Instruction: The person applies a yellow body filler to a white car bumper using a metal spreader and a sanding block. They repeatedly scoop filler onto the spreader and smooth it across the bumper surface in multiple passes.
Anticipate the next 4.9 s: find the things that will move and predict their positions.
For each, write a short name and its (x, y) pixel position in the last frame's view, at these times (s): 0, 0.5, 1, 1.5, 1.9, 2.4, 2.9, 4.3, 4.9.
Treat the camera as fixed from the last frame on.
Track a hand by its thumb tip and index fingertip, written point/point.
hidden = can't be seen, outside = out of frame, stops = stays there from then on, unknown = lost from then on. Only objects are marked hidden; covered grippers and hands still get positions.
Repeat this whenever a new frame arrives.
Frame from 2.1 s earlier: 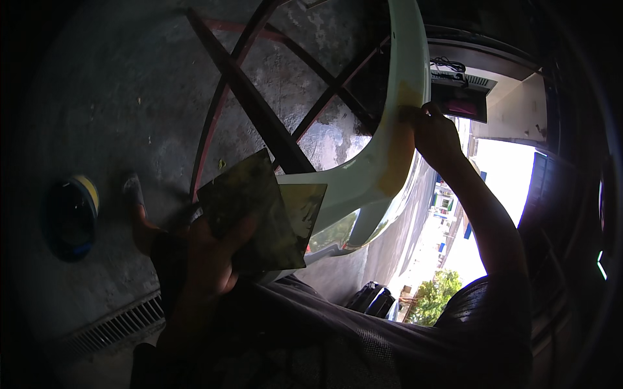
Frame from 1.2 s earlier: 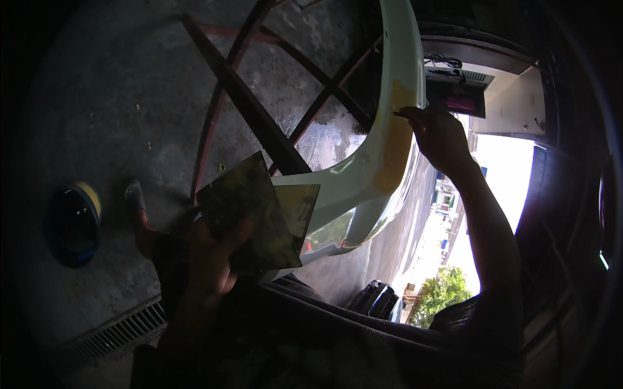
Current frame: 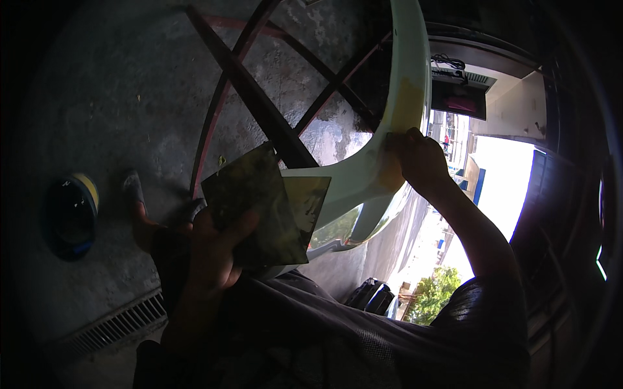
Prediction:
small metal spreader: (396, 142) (420, 98) (419, 109) (411, 138) (408, 81) (401, 147) (390, 183) (408, 82) (402, 117)
left hand: (253, 215)/(248, 189) (247, 214)/(241, 185) (243, 217)/(235, 187) (236, 211)/(236, 184) (243, 217)/(237, 186) (235, 213)/(237, 184) (246, 214)/(252, 188) (259, 218)/(261, 194) (256, 217)/(255, 192)
right hand: (404, 151)/(398, 143) (428, 106)/(420, 99) (427, 114)/(417, 108) (422, 147)/(411, 139) (420, 88)/(409, 81) (410, 155)/(398, 149) (405, 183)/(390, 176) (420, 87)/(406, 81) (410, 126)/(397, 118)

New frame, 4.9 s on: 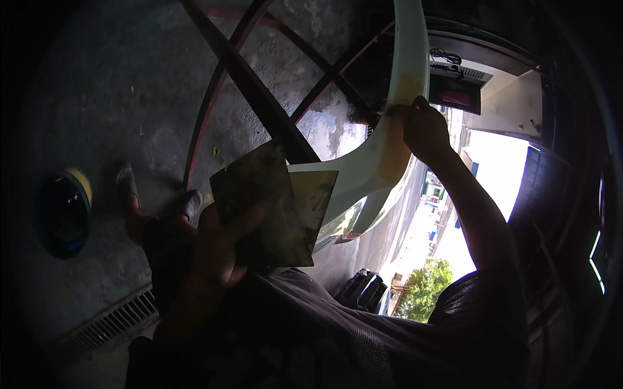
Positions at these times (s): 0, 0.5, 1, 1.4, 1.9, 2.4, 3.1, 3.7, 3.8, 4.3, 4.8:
pair of metal filler mixing plates: (272, 206) (266, 206) (266, 209) (261, 211) (259, 204) (250, 208) (248, 206) (243, 204) (252, 195) (332, 161) (368, 172)
small metal spreader: (400, 111) (385, 172) (427, 87) (419, 78) (402, 164) (426, 82) (395, 180) (435, 132) (433, 141) (418, 193) (425, 198)
left hand: (256, 210)/(255, 185) (251, 211)/(253, 182) (253, 212)/(255, 186) (247, 216)/(246, 189) (240, 207)/(250, 183) (237, 206)/(244, 184) (237, 211)/(242, 182) (230, 207)/(236, 180) (223, 201)/(229, 175) (296, 138)/(315, 134) (357, 163)/(362, 140)
right hand: (408, 119)/(395, 112) (391, 178)/(382, 171) (434, 96)/(422, 90) (427, 83)/(417, 77) (412, 175)/(397, 159) (432, 85)/(427, 78) (405, 186)/(395, 174) (447, 138)/(440, 124) (441, 150)/(438, 133) (409, 195)/(438, 190) (421, 203)/(436, 201)

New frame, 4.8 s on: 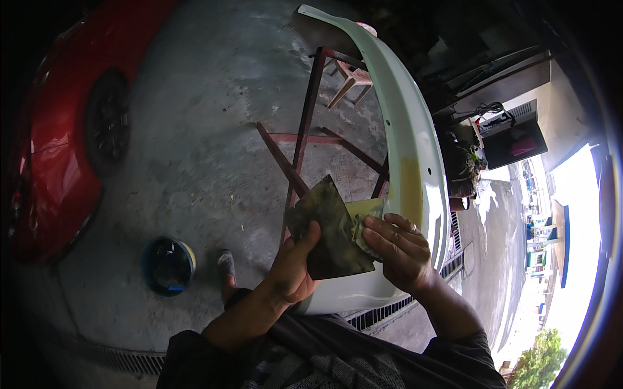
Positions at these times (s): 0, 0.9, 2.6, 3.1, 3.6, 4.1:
pair of metal filler mixing plates: (333, 230) (360, 225) (308, 255) (303, 256) (306, 262) (307, 261)
small metal spreader: (366, 236) (404, 220) (435, 220) (410, 151) (415, 166) (415, 240)
left hand: (314, 223)/(332, 214) (344, 216)/(360, 210) (287, 267)/(280, 247) (288, 273)/(275, 252) (275, 260)/(283, 249) (282, 253)/(301, 250)
right hand: (375, 243)/(365, 234) (406, 228)/(411, 216) (440, 219)/(435, 211) (420, 150)/(411, 149) (425, 172)/(415, 170) (425, 242)/(413, 240)

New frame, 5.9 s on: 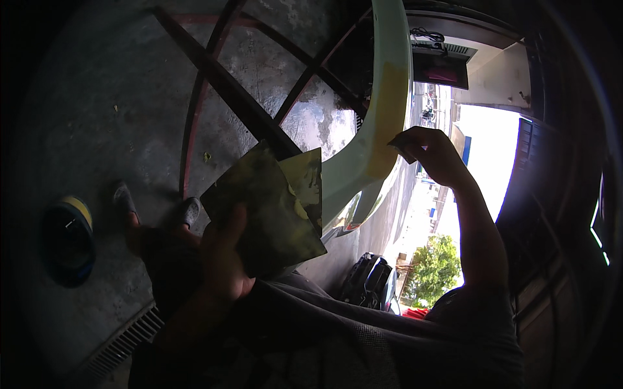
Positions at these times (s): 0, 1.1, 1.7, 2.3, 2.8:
small metal spreader: (403, 149) (392, 59) (391, 94) (379, 154) (372, 169)
right hand: (405, 140)/(395, 141) (404, 63)/(393, 57) (400, 100)/(390, 94) (388, 156)/(382, 151) (377, 169)/(372, 170)

